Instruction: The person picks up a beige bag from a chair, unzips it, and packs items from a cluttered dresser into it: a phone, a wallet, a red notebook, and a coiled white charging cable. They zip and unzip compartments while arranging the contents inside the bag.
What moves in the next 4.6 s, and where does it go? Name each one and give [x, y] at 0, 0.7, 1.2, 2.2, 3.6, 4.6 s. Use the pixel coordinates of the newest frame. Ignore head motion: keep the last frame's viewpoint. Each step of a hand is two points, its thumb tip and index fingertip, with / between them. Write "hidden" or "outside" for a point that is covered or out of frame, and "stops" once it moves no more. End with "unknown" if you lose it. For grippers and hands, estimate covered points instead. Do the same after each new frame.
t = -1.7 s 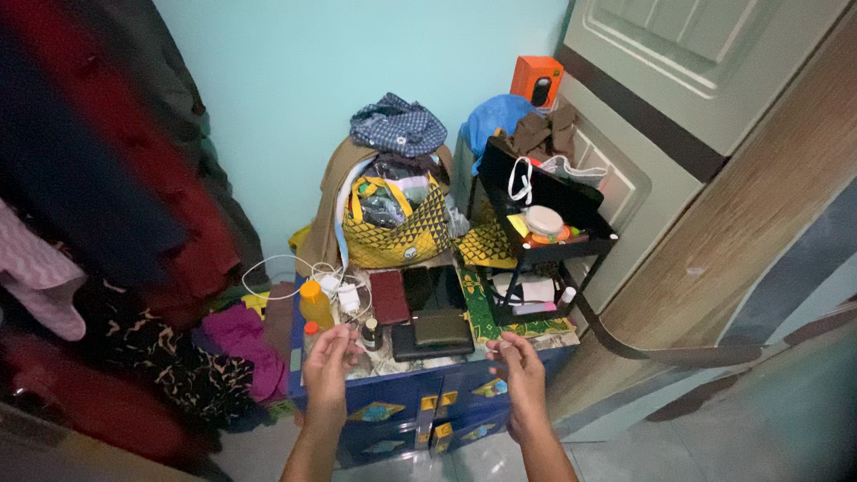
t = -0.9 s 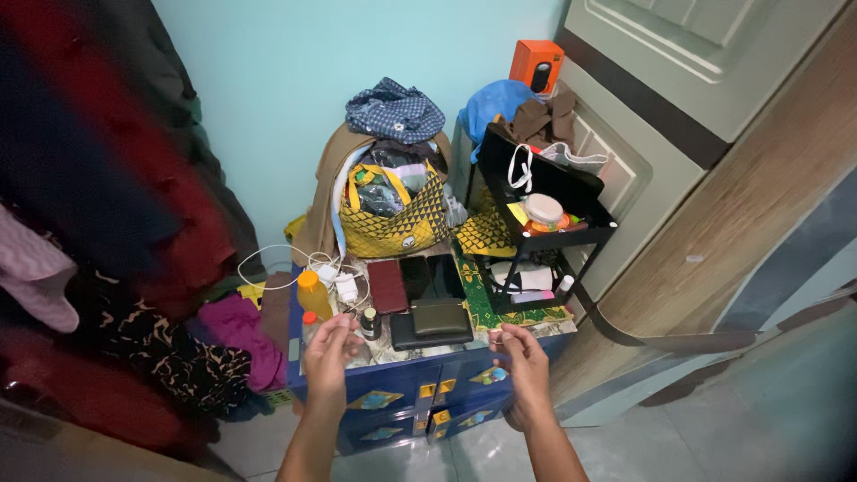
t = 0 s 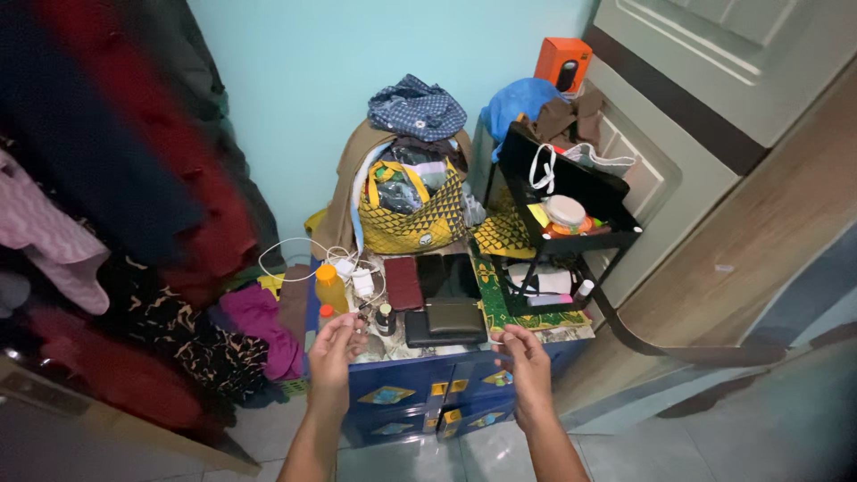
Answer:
left hand: [347, 323]/[354, 315] [345, 330]/[353, 324] [364, 328]/[367, 319] [376, 324]/[379, 316] [510, 363]/[511, 389] [842, 423]/[845, 443]
right hand: [509, 336]/[503, 328] [504, 311]/[498, 304] [514, 298]/[506, 293] [524, 289]/[513, 286] [700, 469]/[689, 455] outside

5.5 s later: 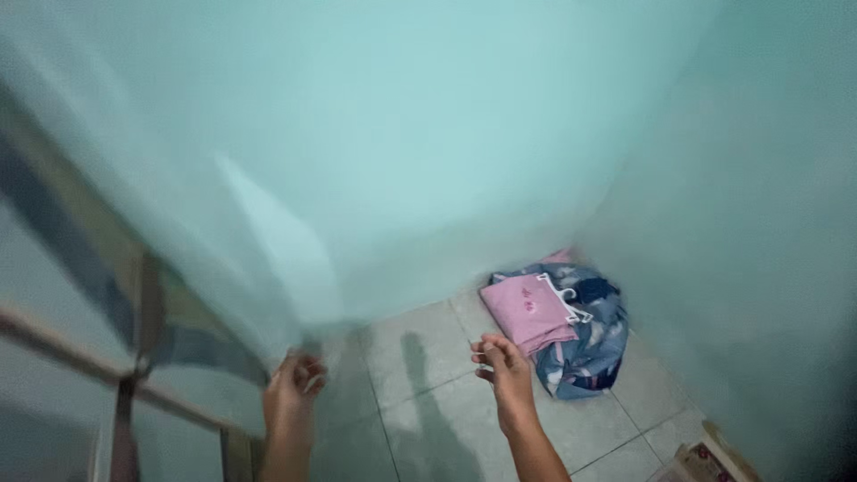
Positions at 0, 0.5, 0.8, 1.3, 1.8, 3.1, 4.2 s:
left hand: [295, 354]/[308, 362] [351, 240]/[355, 256] [387, 193]/[391, 204] [441, 175]/[443, 186] [496, 172]/[494, 181] outside outside
right hand: [489, 345]/[483, 338] [500, 273]/[495, 273] [517, 228]/[512, 231] [548, 225]/[544, 228] [569, 262]/[570, 268] outside unknown

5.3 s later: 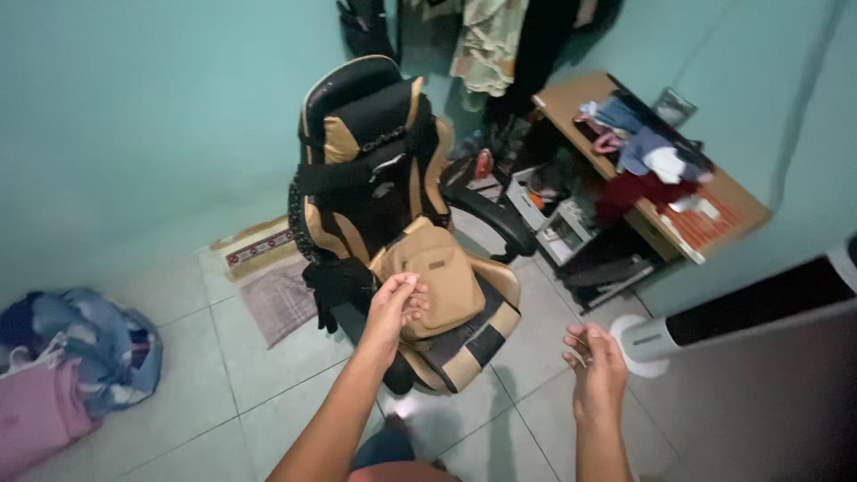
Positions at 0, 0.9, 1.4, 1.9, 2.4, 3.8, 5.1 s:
beige zippered bag: [435, 278] [435, 278] [435, 278] [435, 278] [435, 278] [496, 278] [673, 382]
left hand: [409, 281]/[416, 280] [408, 222]/[412, 224] [430, 222]/[433, 224] [426, 241]/[420, 243] [427, 242]/[406, 232] [477, 230]/[476, 227] [622, 321]/[643, 339]
right hand: [594, 330]/[586, 326] [506, 215]/[500, 215] [478, 203]/[474, 212] [452, 225]/[452, 232] [455, 242]/[452, 252] [538, 226]/[539, 226] outside

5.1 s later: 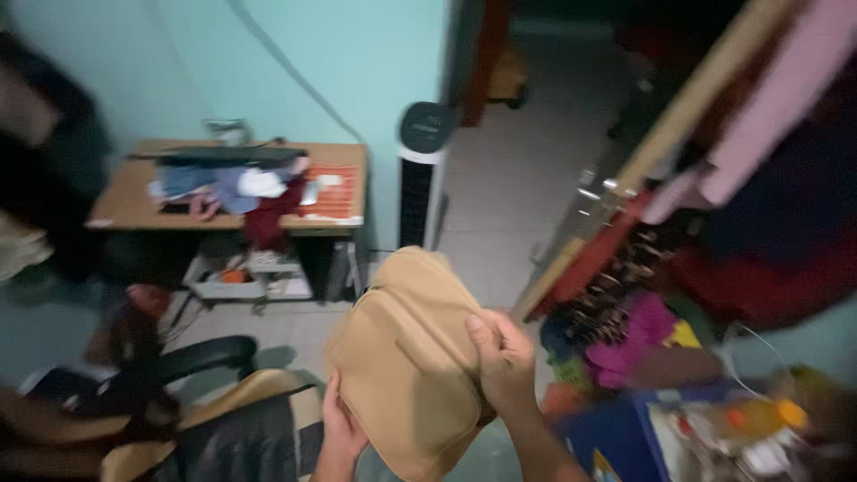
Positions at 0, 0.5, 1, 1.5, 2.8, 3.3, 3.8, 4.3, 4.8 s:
beige zippered bag: [408, 361] [520, 405] [562, 407] [558, 385] [638, 441] [627, 413] [627, 358] [616, 347] [603, 330]
left hand: [334, 372]/[365, 357] [447, 336]/[458, 336] [547, 329]/[557, 338] [563, 323]/[569, 335] [619, 370]/[609, 373] [606, 326]/[594, 335] [610, 293]/[603, 305] [613, 281]/[608, 297] [607, 254]/[604, 269]
right hand: [474, 322]/[470, 318] [597, 383]/[592, 374] [645, 425]/[653, 428] [632, 399]/[640, 396] outside outside [620, 433]/[649, 401] [594, 391]/[622, 374] [585, 359]/[595, 350]

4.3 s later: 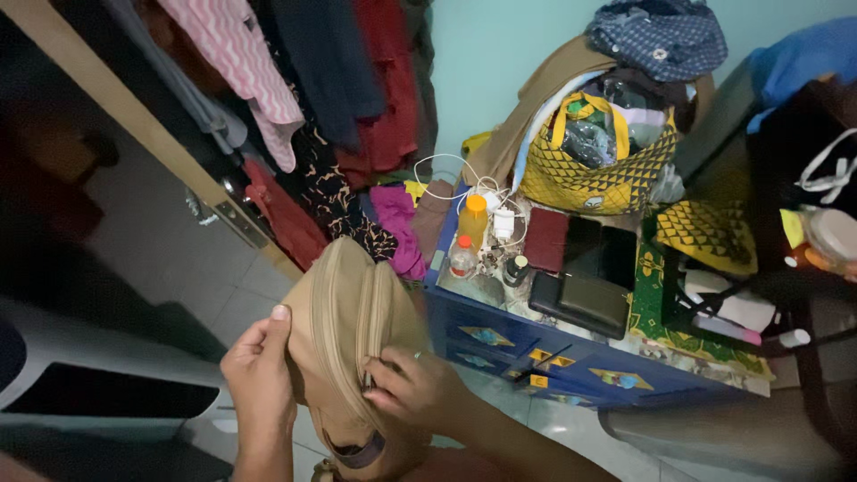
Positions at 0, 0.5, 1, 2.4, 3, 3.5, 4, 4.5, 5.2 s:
beige zippered bag: [348, 341] [327, 338] [323, 349] [416, 378] [429, 403] [428, 409] [443, 398] [485, 399] [568, 432]
left hand: [277, 311]/[295, 319] [255, 285]/[276, 290] [260, 268]/[280, 272] [379, 420]/[378, 401] [414, 425]/[416, 403] [426, 395]/[427, 379] [421, 372]/[424, 352] [463, 407]/[468, 366] [565, 413]/[581, 402]
right hand: [371, 399]/[367, 366] [336, 394]/[330, 384] [322, 440]/[309, 425] [385, 401]/[389, 393] [445, 400]/[455, 392] [478, 367]/[484, 371] [513, 354]/[512, 365] [510, 383]/[512, 396] [634, 426]/[633, 439]

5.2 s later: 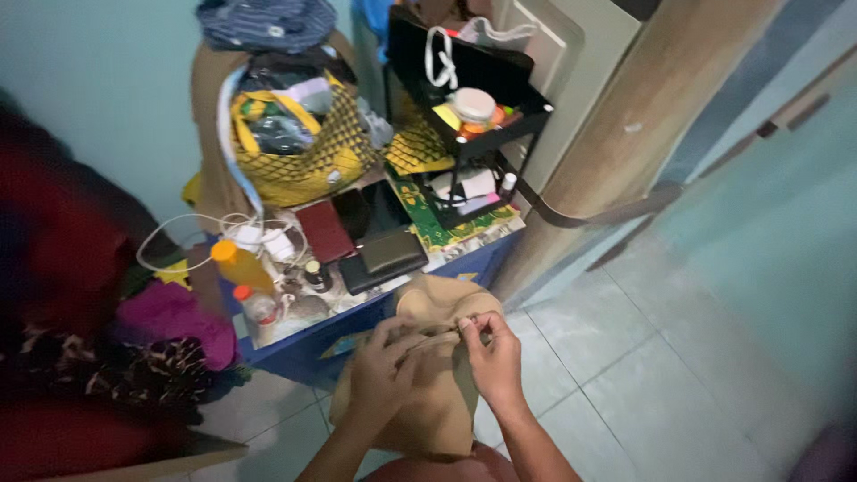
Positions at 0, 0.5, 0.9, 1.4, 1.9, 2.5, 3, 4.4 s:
beige zippered bag: [431, 364] [457, 345] [439, 348] [432, 357] [454, 362] [485, 359] [487, 356] [512, 321]
left hand: [418, 353]/[422, 336] [434, 348]/[430, 333] [440, 343]/[449, 333] [417, 340]/[421, 330] [465, 349]/[471, 342] [485, 329]/[493, 318] [489, 346]/[500, 339] [497, 406]/[494, 325]
right hand: [463, 318]/[470, 326] [487, 316]/[490, 317] [467, 330]/[471, 332] [494, 344]/[494, 351] [502, 344]/[509, 349] [548, 393]/[543, 404] [550, 366]/[577, 361] [572, 360]/[571, 363]

